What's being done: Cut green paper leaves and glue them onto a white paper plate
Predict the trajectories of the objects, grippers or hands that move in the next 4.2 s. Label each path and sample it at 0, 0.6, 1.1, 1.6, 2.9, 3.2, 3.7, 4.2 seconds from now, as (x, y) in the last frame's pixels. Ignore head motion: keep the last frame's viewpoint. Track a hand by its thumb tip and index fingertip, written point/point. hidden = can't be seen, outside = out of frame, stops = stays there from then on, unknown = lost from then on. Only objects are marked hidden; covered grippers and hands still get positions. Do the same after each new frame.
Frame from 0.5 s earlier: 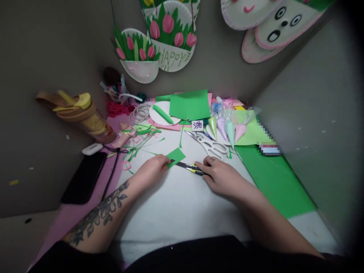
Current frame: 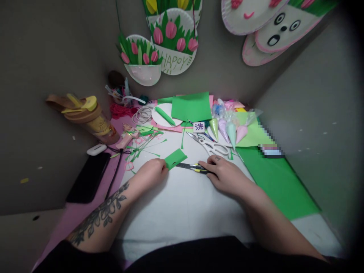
black and yellow utility knife: (200, 169) (203, 161) (203, 164) (203, 166) (196, 178) (188, 183) (181, 193) (202, 158)
left hand: (165, 169)/(165, 173) (168, 171)/(170, 173) (172, 170)/(172, 175) (172, 170)/(172, 175) (167, 168)/(177, 167) (168, 167)/(177, 167) (168, 166)/(168, 168) (170, 158)/(167, 167)
right hand: (210, 171)/(198, 163) (212, 163)/(198, 155) (213, 165)/(199, 158) (213, 168)/(198, 160) (204, 177)/(189, 170) (198, 183)/(183, 176) (192, 195)/(177, 186) (200, 163)/(198, 155)

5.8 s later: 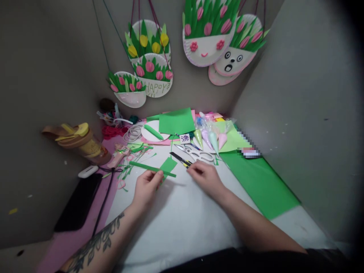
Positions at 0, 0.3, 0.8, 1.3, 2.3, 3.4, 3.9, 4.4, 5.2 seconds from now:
white-handled scissors: (195, 154) (194, 154) (191, 163) (180, 182) stops
narrow green paper leaf strip: (153, 169) (154, 164) (146, 154) (136, 158) (135, 160) (137, 157) (138, 157) (140, 156) (146, 157)
left hand: (162, 172)/(160, 180) (162, 166)/(159, 174) (158, 154)/(154, 160) (152, 159)/(145, 160) (154, 163)/(147, 161) (154, 162)/(146, 162) (154, 162)/(146, 161) (154, 163)/(146, 160) (159, 165)/(157, 173)
right hand: (189, 169)/(189, 172) (201, 161)/(201, 155) (191, 181)/(192, 178) (184, 205)/(181, 196) (185, 205)/(180, 198) (189, 204)/(184, 198) (189, 203)/(185, 196) stops

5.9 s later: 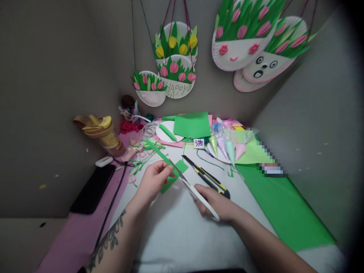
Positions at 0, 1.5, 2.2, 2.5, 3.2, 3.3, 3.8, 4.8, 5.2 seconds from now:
narrow green paper leaf strip: (163, 156) (169, 161) (169, 163) (170, 164) (171, 164) (170, 164) (172, 165) (174, 168) (174, 168)

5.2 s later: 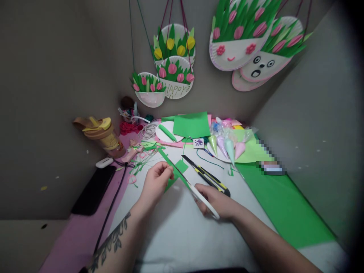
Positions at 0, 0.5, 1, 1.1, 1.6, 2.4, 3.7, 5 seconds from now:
white-handled scissors: (192, 188) (191, 188) (192, 189) (192, 188) (192, 189) (192, 189) (191, 189) (213, 166)
narrow green paper leaf strip: (174, 168) (174, 172) (177, 174) (177, 174) (178, 176) (181, 179) (179, 189) (187, 184)
right hand: (201, 211)/(198, 202) (200, 211)/(199, 202) (200, 211)/(198, 202) (200, 210)/(198, 202) (200, 210)/(199, 201) (201, 210)/(199, 202) (202, 210)/(200, 201) (205, 178)/(201, 179)

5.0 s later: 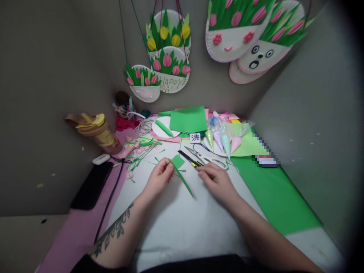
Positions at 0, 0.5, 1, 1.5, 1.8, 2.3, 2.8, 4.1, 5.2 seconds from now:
narrow green paper leaf strip: (182, 178) (187, 182) (188, 183) (183, 184) (188, 182) (183, 176) (180, 172) (183, 175) (146, 147)
left hand: (175, 163)/(172, 170) (189, 174)/(186, 176) (189, 177)/(182, 184) (168, 161)/(168, 165) (189, 177)/(183, 179) (180, 169)/(173, 175) (175, 164)/(170, 171) (178, 167)/(170, 175) (147, 147)/(143, 152)
right hand: (200, 172)/(197, 172) (186, 189)/(191, 194) (189, 185)/(195, 191) (191, 190)/(195, 196) (191, 186)/(196, 191) (191, 182)/(193, 188) (195, 176)/(194, 175) (191, 180)/(193, 187) (201, 174)/(200, 178)

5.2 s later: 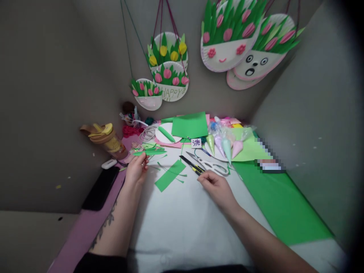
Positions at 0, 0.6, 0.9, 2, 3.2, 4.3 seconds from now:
narrow green paper leaf strip: (149, 152) (164, 131) (166, 134) stops
left hand: (149, 152)/(146, 157) (164, 128)/(161, 130) unknown
right hand: (200, 179)/(199, 182) (198, 182)/(197, 188) (198, 182)/(197, 188) (190, 195)/(187, 199) (176, 179)/(177, 181) (179, 177)/(180, 181)

